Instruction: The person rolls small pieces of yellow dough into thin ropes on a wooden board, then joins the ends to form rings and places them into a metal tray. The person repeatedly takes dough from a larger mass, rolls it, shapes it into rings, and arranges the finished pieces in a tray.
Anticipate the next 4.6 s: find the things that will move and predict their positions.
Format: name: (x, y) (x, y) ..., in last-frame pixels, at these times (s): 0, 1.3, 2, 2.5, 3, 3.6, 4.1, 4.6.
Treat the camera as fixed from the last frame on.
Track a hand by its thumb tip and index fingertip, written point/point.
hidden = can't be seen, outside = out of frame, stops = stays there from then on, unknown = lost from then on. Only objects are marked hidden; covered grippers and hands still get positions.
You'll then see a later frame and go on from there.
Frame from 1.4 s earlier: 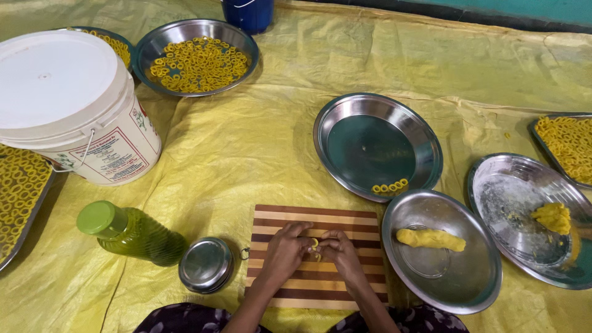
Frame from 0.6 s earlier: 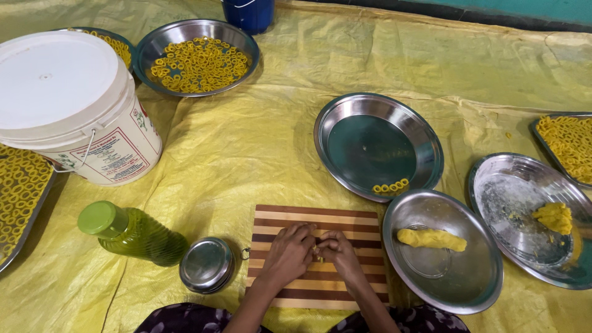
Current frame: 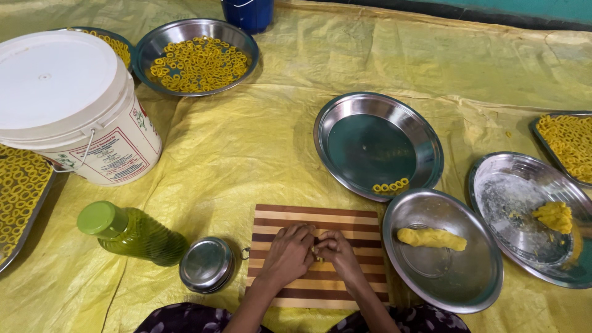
small yellow dough ring: hidden (299, 230) (302, 231) (301, 227) (302, 226) (302, 233) (308, 242) (311, 243)
thin yellow dough rope: (319, 258) hidden (304, 276) stops
left hand: (307, 253)/(310, 239) (302, 234)/(298, 232) (300, 226)/(304, 222) (297, 226)/(303, 222) (300, 233)/(302, 230) (301, 227)/(305, 227) (308, 243)/(305, 240) (303, 236)/(303, 231)
right hand: (318, 248)/(320, 239) (308, 267)/(308, 261) (306, 270)/(307, 267) (306, 269)/(308, 266) (306, 269)/(308, 267) (307, 268)/(309, 267) (311, 256)/(308, 241) (314, 254)/(312, 241)

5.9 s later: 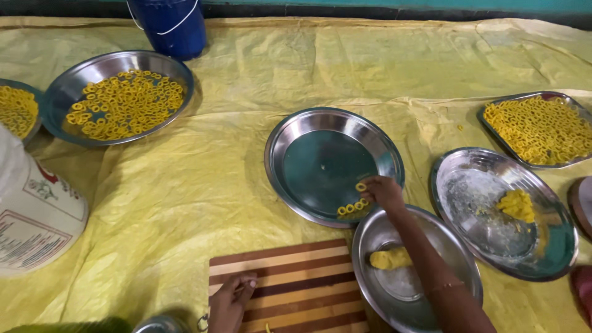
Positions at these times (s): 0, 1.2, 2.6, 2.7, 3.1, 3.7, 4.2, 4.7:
round steel tray with a few dough rings: (334, 167) (334, 167) (260, 184) (244, 188) (217, 195) (216, 201) stops
small yellow dough ring: (361, 187) (370, 186) (262, 218) stops
left hand: (252, 284)/(253, 278) (253, 284)/(254, 278) (260, 288)/(261, 285) (265, 297)/(268, 290) (263, 297)/(261, 281) (260, 297)/(261, 296) (248, 317)/(249, 314) outside/(276, 325)
right hand: (367, 184)/(362, 183) (371, 186)/(368, 180) (240, 244)/(226, 233) (223, 255)/(212, 242) (170, 271)/(171, 251) outside outside outside

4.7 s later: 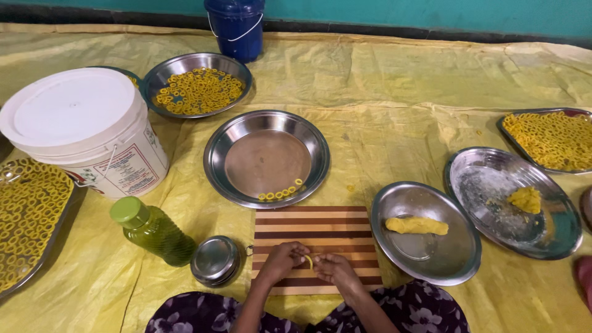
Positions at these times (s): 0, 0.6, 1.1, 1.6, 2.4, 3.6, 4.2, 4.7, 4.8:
right hand: (317, 260)/(315, 261) (316, 261)/(315, 256) (320, 261)/(318, 256) (327, 253)/(321, 252) (322, 253)/(317, 252) (324, 260)/(319, 258) (327, 259)/(324, 256) stops

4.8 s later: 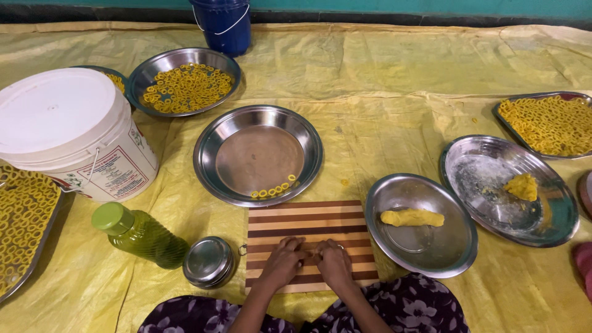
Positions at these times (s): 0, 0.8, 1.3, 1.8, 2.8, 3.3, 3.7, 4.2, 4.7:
left hand: (299, 265)/(311, 256) (298, 267)/(310, 258) (299, 267)/(310, 259) (298, 267)/(310, 259) (293, 247)/(303, 243) (283, 247)/(298, 240) (283, 254)/(297, 245) (285, 249)/(297, 243) (288, 247)/(296, 242)
right hand: (316, 258)/(319, 252) (318, 258)/(317, 255) (320, 251)/(320, 250) (318, 254)/(320, 251) (329, 218)/(319, 201) (322, 259)/(323, 249) (321, 257)/(319, 253) (311, 256)/(306, 249) (313, 258)/(309, 255)

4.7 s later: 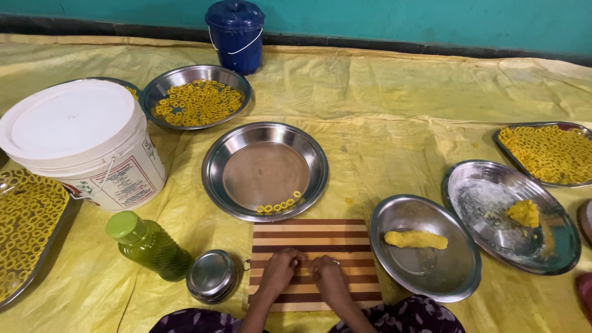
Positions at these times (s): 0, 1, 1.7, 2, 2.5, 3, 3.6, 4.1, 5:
thin yellow dough rope: (310, 275) (326, 271) (330, 264) hidden hidden hidden hidden hidden hidden
left hand: (294, 262)/(302, 257) (293, 264)/(301, 259) (294, 257)/(302, 251) (289, 251)/(298, 240) (290, 244)/(294, 236) stops
right hand: (318, 275)/(314, 272) (334, 270)/(327, 264) (332, 235)/(340, 227) (297, 259)/(306, 233) (306, 247)/(315, 221) (317, 239)/(327, 217) (308, 245)/(318, 221) (309, 241)/(319, 217) (299, 250)/(308, 228)

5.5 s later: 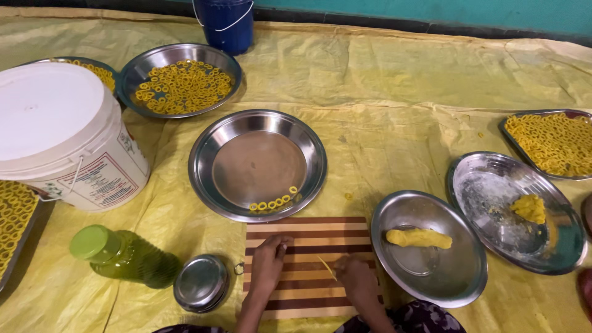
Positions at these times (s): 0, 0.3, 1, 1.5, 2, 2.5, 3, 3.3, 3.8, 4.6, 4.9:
thin yellow dough rope: (327, 265) (328, 266) (306, 261) (312, 256) (309, 259) (310, 260) (316, 262) (317, 262) (317, 263) (314, 263) (310, 267)
left hand: (285, 245)/(289, 239) (287, 245)/(291, 240) (299, 253)/(300, 254) (301, 262)/(303, 261) (299, 255)/(303, 253) (306, 261)/(305, 258) (309, 264)/(312, 259) (311, 264)/(314, 259) (309, 270)/(313, 264) (305, 255)/(312, 255) (310, 259)/(313, 262)
right hand: (335, 271)/(337, 270) (333, 275)/(339, 273) (319, 261)/(316, 257) (323, 259)/(320, 252) (322, 266)/(316, 258) (319, 264)/(316, 255) (324, 264)/(323, 255) (324, 262)/(324, 255) (327, 263)/(325, 255) (319, 259)/(314, 251) (315, 262)/(311, 252)

